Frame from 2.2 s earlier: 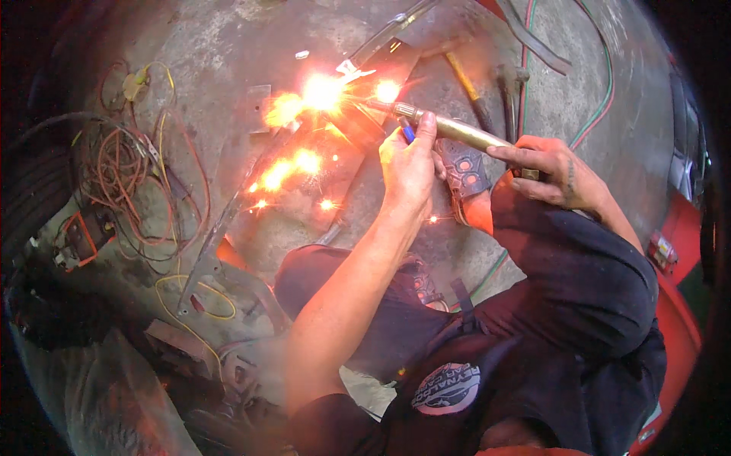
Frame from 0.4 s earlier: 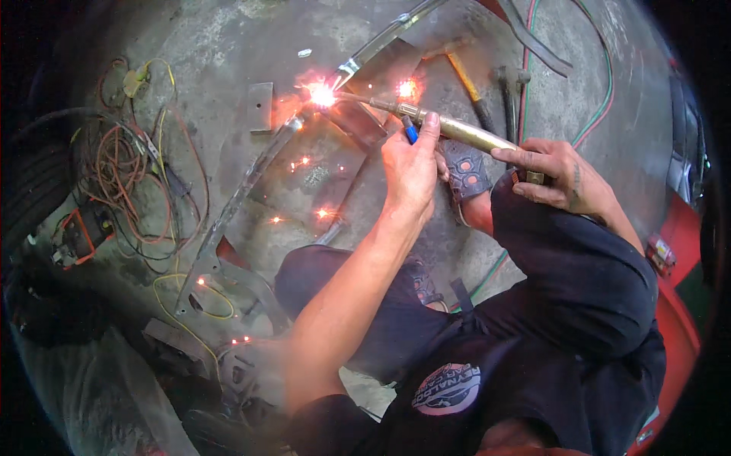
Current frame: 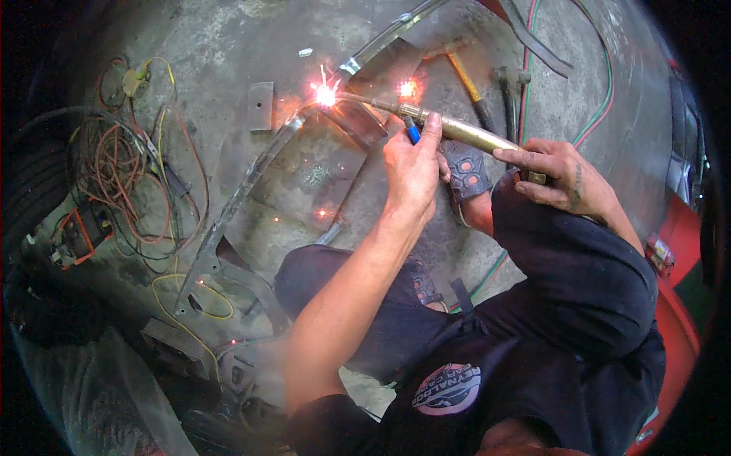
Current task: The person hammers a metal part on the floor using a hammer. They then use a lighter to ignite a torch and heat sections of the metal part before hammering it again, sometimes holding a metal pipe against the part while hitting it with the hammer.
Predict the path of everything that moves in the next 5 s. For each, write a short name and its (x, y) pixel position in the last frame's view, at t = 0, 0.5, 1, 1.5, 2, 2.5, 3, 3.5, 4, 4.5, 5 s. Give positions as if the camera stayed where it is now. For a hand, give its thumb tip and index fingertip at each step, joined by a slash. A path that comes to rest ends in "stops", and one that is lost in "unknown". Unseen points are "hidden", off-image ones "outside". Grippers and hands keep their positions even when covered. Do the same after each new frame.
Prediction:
brass gas torch: (456, 130) (456, 130) (460, 129) (456, 132) (454, 131) (454, 132) (461, 115) (493, 60) (571, 100) (510, 100) (535, 104)
blue lighter: (412, 132) (412, 133) (416, 135) (413, 136) (412, 135) (412, 135) (428, 135) (478, 149) (498, 103) (334, 6) (366, 19)
left hand: (432, 113)/(438, 133) (431, 113)/(439, 135) (440, 116)/(443, 130) (434, 119)/(444, 130) (433, 119)/(442, 131) (434, 120)/(440, 135) (456, 124)/(451, 132) (504, 142)/(497, 143) (494, 71)/(492, 78) outside outside/(381, 17)
right hand: (524, 189)/(498, 152) (529, 190)/(498, 151) (529, 188)/(502, 152) (527, 188)/(496, 155) (531, 190)/(495, 155) (531, 191)/(495, 153) (528, 190)/(505, 146) (527, 158)/(518, 103) (588, 184)/(580, 133) (603, 200)/(564, 153) (597, 200)/(568, 157)

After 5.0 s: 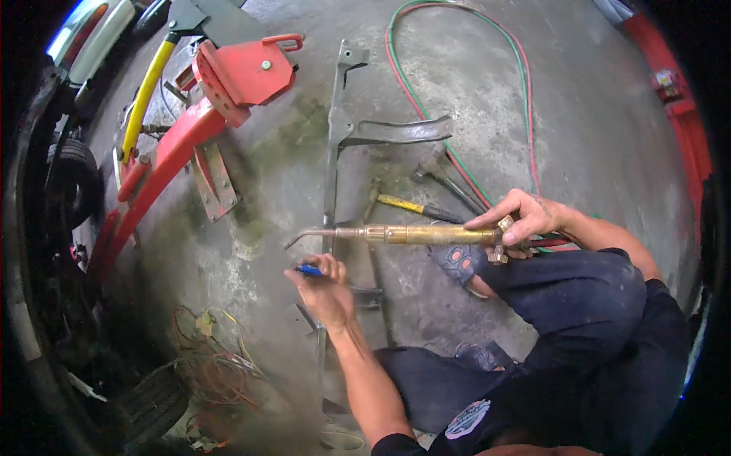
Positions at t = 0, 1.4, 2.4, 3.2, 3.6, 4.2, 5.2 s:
brass gas torch: (417, 235) (486, 152) (412, 223) (329, 337) (326, 340) (324, 340) (324, 325)
blue lighter: (308, 270) (401, 246) (350, 382) (365, 405) (360, 409) (356, 407) (358, 383)
long metal car frame part: (328, 251) (328, 251) (328, 251) (328, 251) (328, 251) (316, 292) (322, 250)
left hand: (285, 269)/(314, 261) (409, 237)/(412, 245) (345, 365)/(346, 362) (358, 398)/(366, 392) (354, 403)/(360, 395) (354, 400)/(354, 392) (357, 378)/(357, 369)
right hand: (506, 244)/(471, 230) (553, 174)/(515, 165) (500, 231)/(459, 209) (374, 351)/(353, 317) (375, 357)/(350, 324) (373, 357)/(346, 323) (380, 340)/(344, 313)

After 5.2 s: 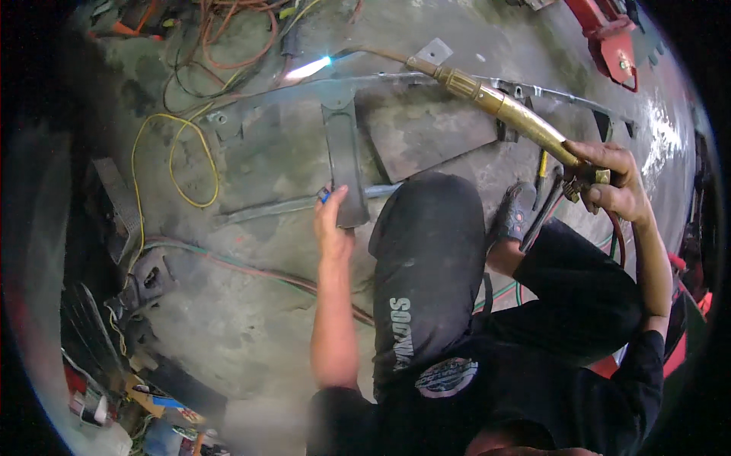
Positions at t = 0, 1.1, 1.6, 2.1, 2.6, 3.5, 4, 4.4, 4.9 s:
brass gas torch: (514, 116) (546, 112) (550, 130) (491, 166) (479, 165) (475, 157) (507, 111) (525, 116) (527, 107)
blue lighter: (323, 196) (261, 129) (257, 63) (249, 92) (244, 122) (258, 142) (264, 152) (235, 159) (267, 134)
long metal car frame part: (493, 84) (503, 95) (487, 104) (459, 110) (440, 117) (434, 124) (471, 104) (455, 125) (446, 123)
left hand: (339, 189)/(338, 182) (285, 99)/(281, 124) (283, 44)/(281, 64) (273, 71)/(274, 91) (265, 100)/(268, 115) (272, 83)/(273, 94) (262, 122)/(255, 128) (231, 123)/(235, 129) (274, 96)/(278, 102)
right hand: (592, 197)/(564, 142) (602, 207)/(584, 153) (599, 210)/(585, 167) (569, 222)/(543, 178) (564, 214)/(530, 178) (563, 223)/(530, 176) (555, 190)/(536, 151) (562, 192)/(552, 153) (581, 189)/(572, 147)

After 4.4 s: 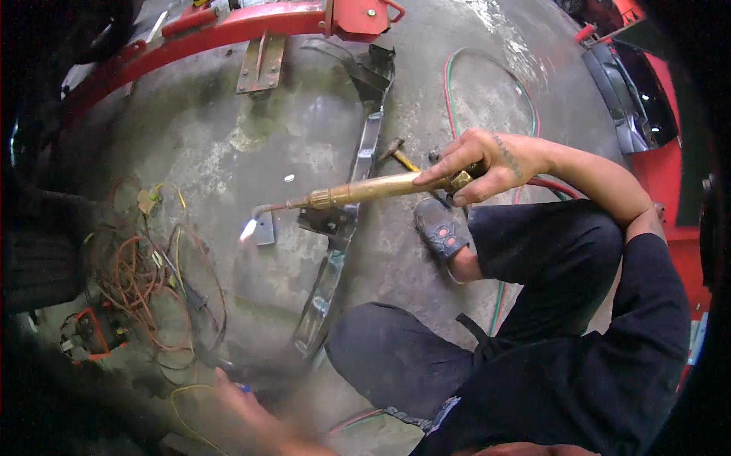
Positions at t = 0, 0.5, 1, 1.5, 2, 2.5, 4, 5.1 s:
brass gas torch: (368, 189) (365, 163) (350, 197) (341, 262) (332, 314) (328, 321) stops
blue lighter: (242, 388) (245, 348) (280, 363) (327, 379) (335, 373) (339, 348) stops
long metal car frame part: (345, 222) (338, 228) (324, 258) (303, 312) stops
left hand: (214, 370)/(222, 367) (220, 321)/(228, 320) (218, 336)/(228, 339) (317, 368)/(325, 367) (329, 358)/(340, 354) (304, 335)/(334, 317) (310, 332)/(324, 316) (308, 333)/(323, 318)
right hand: (464, 208)/(421, 185) (477, 180)/(433, 148) (462, 198)/(412, 174) (446, 242)/(381, 251) (410, 289)/(363, 305) (394, 295)/(354, 315) (396, 298)/(355, 318) (403, 305)/(354, 318)

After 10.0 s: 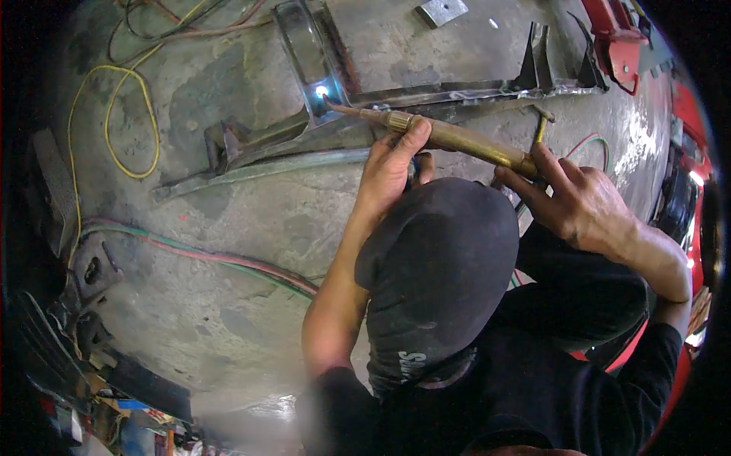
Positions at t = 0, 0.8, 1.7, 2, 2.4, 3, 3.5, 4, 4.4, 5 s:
right hand: (545, 198)/(507, 171) (544, 202)/(509, 170) (532, 205)/(501, 167) (532, 201)/(499, 168) (531, 207)/(500, 169) (536, 209)/(503, 173) (532, 210)/(504, 172) stops

